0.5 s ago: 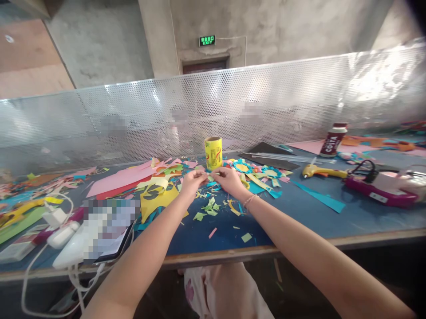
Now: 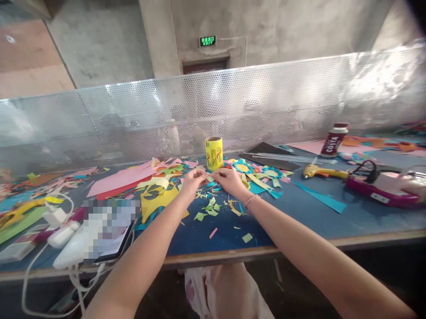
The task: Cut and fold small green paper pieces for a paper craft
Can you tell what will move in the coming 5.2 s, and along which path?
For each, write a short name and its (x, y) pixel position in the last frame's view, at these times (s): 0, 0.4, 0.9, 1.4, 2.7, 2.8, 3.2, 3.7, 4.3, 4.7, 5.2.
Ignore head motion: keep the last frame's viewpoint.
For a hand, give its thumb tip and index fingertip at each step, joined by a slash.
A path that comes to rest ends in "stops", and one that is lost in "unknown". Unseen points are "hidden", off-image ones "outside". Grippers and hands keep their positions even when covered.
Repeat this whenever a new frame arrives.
right hand: (211, 174)/(212, 179) (211, 174)/(213, 181) (211, 176)/(212, 181) (210, 179)/(208, 172) (213, 172)/(213, 171) (213, 171)/(212, 171) (214, 172)/(211, 170) (214, 173)/(211, 170) (213, 175)/(210, 170) (209, 177)/(212, 173) (212, 175)/(211, 169)

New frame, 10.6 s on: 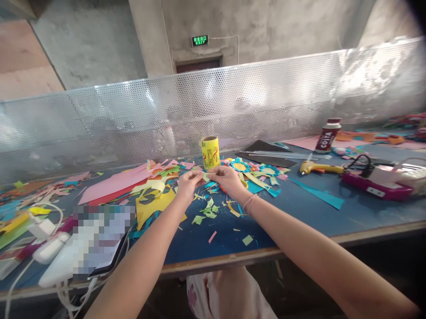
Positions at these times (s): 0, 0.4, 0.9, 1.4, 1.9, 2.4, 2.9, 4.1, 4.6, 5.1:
small light green paper piece: (206, 177) (206, 177) (206, 177) (207, 178) (207, 178) (205, 177) (205, 176) (206, 175) (202, 173) (192, 170)
red-handled scissors: (222, 188) (222, 188) (222, 188) (222, 188) (222, 188) (222, 188) (222, 188) (222, 188) (223, 182) (224, 179)
left hand: (205, 173)/(203, 174) (205, 173)/(204, 174) (206, 173)/(204, 174) (207, 174)/(205, 176) (205, 174)/(203, 175) (203, 173)/(201, 175) (205, 172)/(204, 174) (204, 174)/(204, 173) (201, 174)/(200, 171) (193, 171)/(191, 169)
right hand: (207, 176)/(208, 173) (206, 176)/(207, 172) (208, 174)/(207, 175) (208, 175)/(208, 176) (207, 174)/(208, 177) (208, 172)/(206, 175) (209, 177)/(200, 174) (210, 173)/(209, 174) (223, 184)/(223, 181) (222, 183)/(227, 185)

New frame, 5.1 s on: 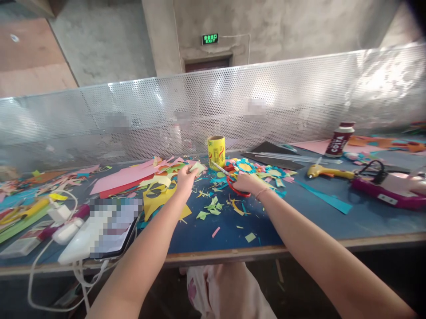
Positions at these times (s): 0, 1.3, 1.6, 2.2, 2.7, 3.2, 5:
red-handled scissors: (230, 178) (220, 180) (220, 180) (220, 179) (220, 180) (221, 181) (226, 189)
right hand: (227, 182)/(232, 184) (211, 180)/(216, 183) (210, 180)/(218, 185) (210, 180)/(221, 186) (209, 179)/(219, 186) (209, 178)/(221, 186) (221, 177)/(222, 173)

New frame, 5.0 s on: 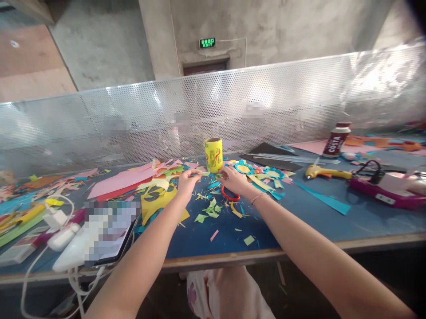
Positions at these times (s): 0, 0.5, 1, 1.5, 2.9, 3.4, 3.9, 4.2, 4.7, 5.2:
small light green paper piece: (202, 174) (207, 174) (209, 171) (209, 172) (211, 176) (211, 177) (210, 176) stops
left hand: (202, 175)/(201, 173) (209, 178)/(207, 174) (206, 176)/(206, 170) (209, 173)/(204, 171) (210, 177)/(206, 174) (210, 175)/(205, 173) (210, 177)/(206, 171) (210, 177)/(206, 172) (211, 176)/(207, 172) (213, 175)/(210, 172)
right hand: (219, 179)/(220, 175) (212, 176)/(212, 175) (213, 176)/(212, 172) (217, 175)/(212, 174) (215, 176)/(214, 177) (217, 177)/(214, 175) (215, 178)/(214, 165) (215, 179)/(213, 169) (215, 175)/(216, 167) (214, 175)/(218, 172)

